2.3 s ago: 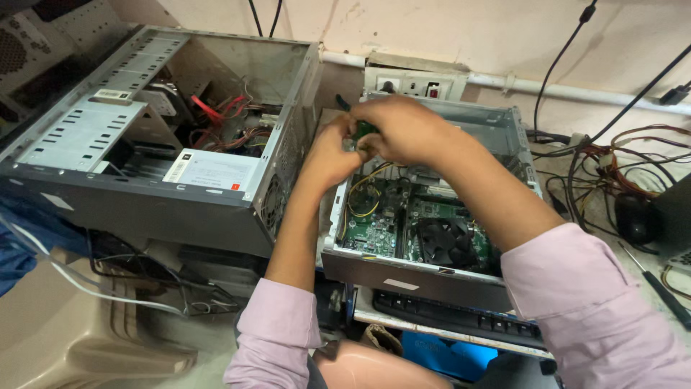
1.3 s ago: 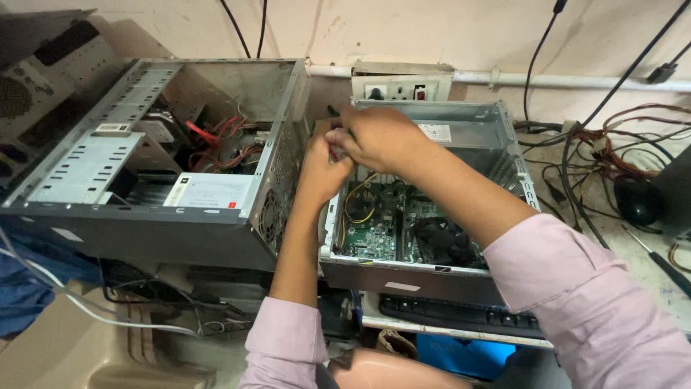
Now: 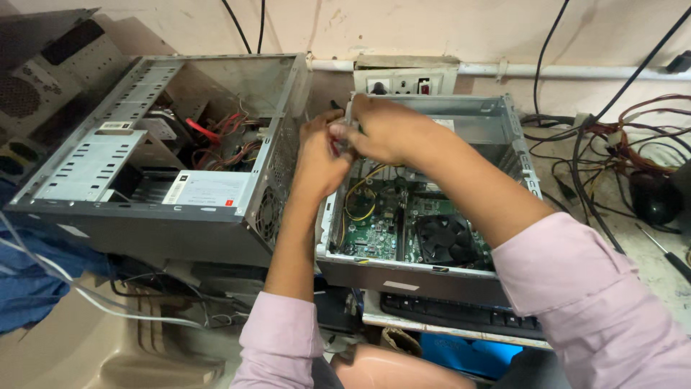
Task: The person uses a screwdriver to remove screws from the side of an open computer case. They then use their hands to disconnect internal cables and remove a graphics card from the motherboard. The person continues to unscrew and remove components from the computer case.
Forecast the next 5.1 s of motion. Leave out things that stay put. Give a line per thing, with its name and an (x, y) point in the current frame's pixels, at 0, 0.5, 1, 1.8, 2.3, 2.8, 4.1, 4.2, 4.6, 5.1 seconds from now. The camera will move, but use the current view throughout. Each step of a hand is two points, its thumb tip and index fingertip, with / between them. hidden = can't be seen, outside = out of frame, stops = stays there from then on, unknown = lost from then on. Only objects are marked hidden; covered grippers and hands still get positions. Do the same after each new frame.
green-handled screwdriver: (348, 144) (347, 147) (350, 144) (357, 120) (354, 134) (360, 135) (442, 78) (467, 65) (500, 58) (495, 54)
left hand: (349, 152)/(338, 118) (362, 154)/(354, 128) (362, 157)/(357, 132) (364, 139)/(347, 91) (361, 133)/(342, 87) (361, 139)/(341, 85) (367, 151)/(375, 143) (366, 156)/(370, 153) (370, 164)/(370, 162) (363, 173)/(369, 163)
right hand: (343, 132)/(361, 117) (351, 144)/(348, 114) (351, 144)/(352, 116) (354, 134)/(355, 115) (358, 129)/(356, 117) (359, 123)/(364, 89) (427, 81)/(451, 57) (453, 57)/(479, 33) (487, 40)/(516, 19) (485, 43)/(512, 17)

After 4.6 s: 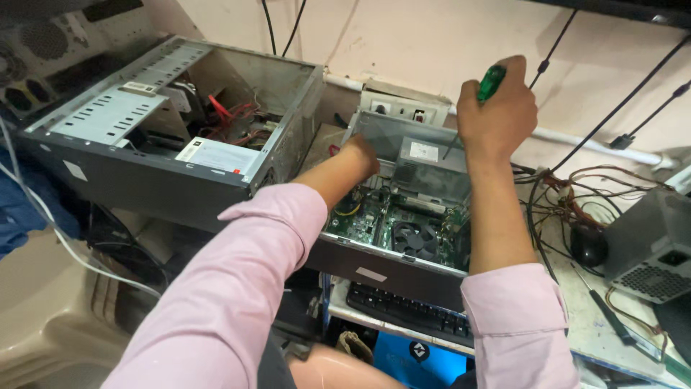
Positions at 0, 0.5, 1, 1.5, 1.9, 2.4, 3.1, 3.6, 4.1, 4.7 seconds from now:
green-handled screwdriver: (483, 95) (480, 92) (487, 93) (560, 130) (433, 158) (537, 200) (581, 190) (470, 164) (472, 168) (471, 170)
left hand: (365, 171)/(364, 171) (357, 178)/(363, 171) (360, 184)/(363, 175) (410, 157)/(409, 153) (407, 156)/(409, 157) (408, 166)/(407, 163) (410, 168)/(407, 165) (407, 163)/(404, 161) stops
right hand: (475, 81)/(497, 69) (474, 83)/(494, 68) (483, 76)/(503, 68) (515, 141)/(524, 120) (422, 163)/(424, 152) (522, 205)/(528, 203) (567, 197)/(572, 180) (455, 167)/(471, 145) (456, 168)/(474, 149) (455, 167)/(478, 150)

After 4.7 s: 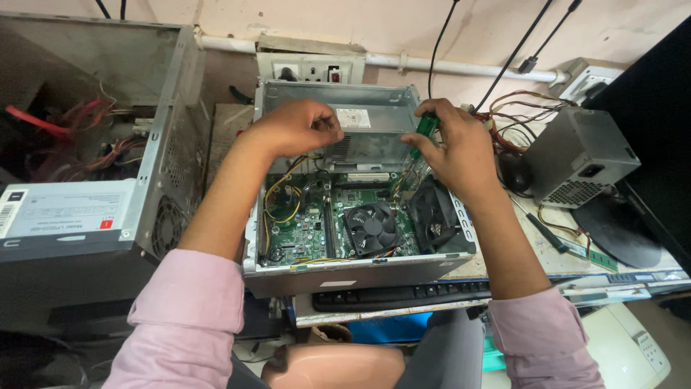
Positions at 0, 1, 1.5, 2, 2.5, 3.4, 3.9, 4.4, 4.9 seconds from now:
green-handled screwdriver: (420, 138) (417, 152) (428, 152) (428, 149) (426, 151) (419, 148) (417, 151) (437, 139) (582, 186)
left hand: (339, 138)/(335, 137) (341, 142)/(335, 136) (350, 161)/(349, 152) (396, 172)/(406, 170) (408, 172)/(416, 168) (408, 180)/(408, 156) (396, 191)/(400, 180) (396, 189)/(400, 168) (389, 190)/(389, 182)
right hand: (402, 139)/(424, 112) (422, 129)/(417, 121) (435, 131)/(429, 116) (444, 122)/(433, 111) (439, 119)/(425, 109) (416, 138)/(427, 106) (414, 141)/(417, 116) (453, 121)/(455, 100) (645, 191)/(668, 181)

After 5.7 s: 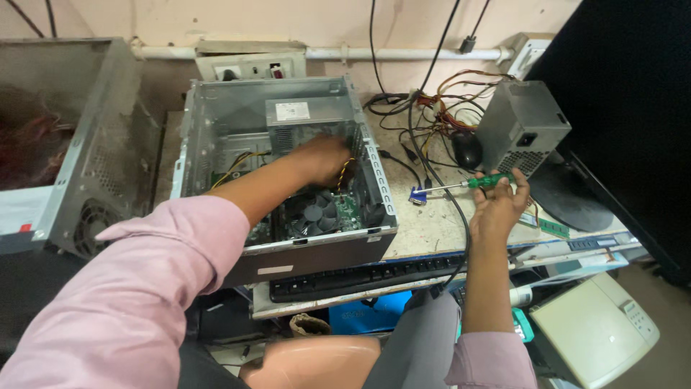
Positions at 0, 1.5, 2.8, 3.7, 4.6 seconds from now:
green-handled screwdriver: (472, 183) (487, 181) (341, 119) (259, 133) (188, 174)
left hand: (343, 178)/(337, 171) (459, 206)/(471, 189) (234, 82)/(244, 85) (233, 83)/(242, 91) (189, 53)/(219, 78)
right hand: (502, 179)/(515, 171) (508, 179)/(522, 172) (341, 116)/(343, 89) (268, 140)/(255, 120) (182, 178)/(164, 153)

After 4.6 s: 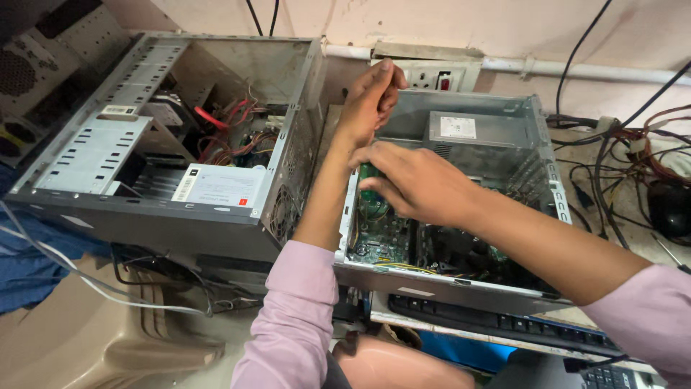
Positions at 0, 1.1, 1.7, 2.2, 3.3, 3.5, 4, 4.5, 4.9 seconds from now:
left hand: (384, 63)/(399, 87) (387, 62)/(400, 90) (385, 60)/(401, 88) (377, 60)/(396, 86) (369, 187)/(354, 129) (366, 198)/(356, 130) (370, 200)/(359, 138) (366, 204)/(356, 130) (369, 201)/(368, 132)
right hand: (363, 188)/(355, 163) (355, 196)/(352, 162) (359, 188)/(369, 173) (355, 198)/(351, 171) (356, 186)/(360, 158) (365, 195)/(363, 167) (360, 187)/(366, 159) stops

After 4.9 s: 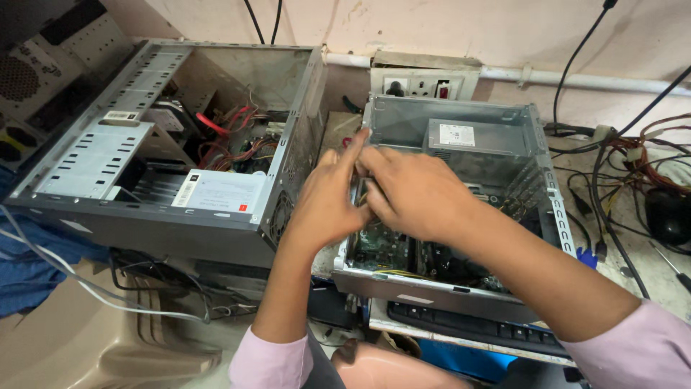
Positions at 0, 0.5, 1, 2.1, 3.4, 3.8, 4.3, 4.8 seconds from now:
green-handled screwdriver: (368, 192) (382, 181) (466, 114) (428, 207) (592, 278) outside (532, 253) (515, 249)
left hand: (367, 205)/(367, 137) (385, 221)/(364, 128) (387, 207)/(386, 174) (310, 194)/(338, 178) (340, 193)/(345, 180) (335, 204)/(335, 192) (330, 206)/(327, 201) (327, 222)/(324, 227)
right hand: (365, 188)/(367, 164) (376, 183)/(378, 163) (472, 78)/(483, 75) (390, 240)/(390, 243) (577, 292)/(573, 266) (673, 228)/outside (528, 280)/(569, 248) (519, 267)/(540, 252)

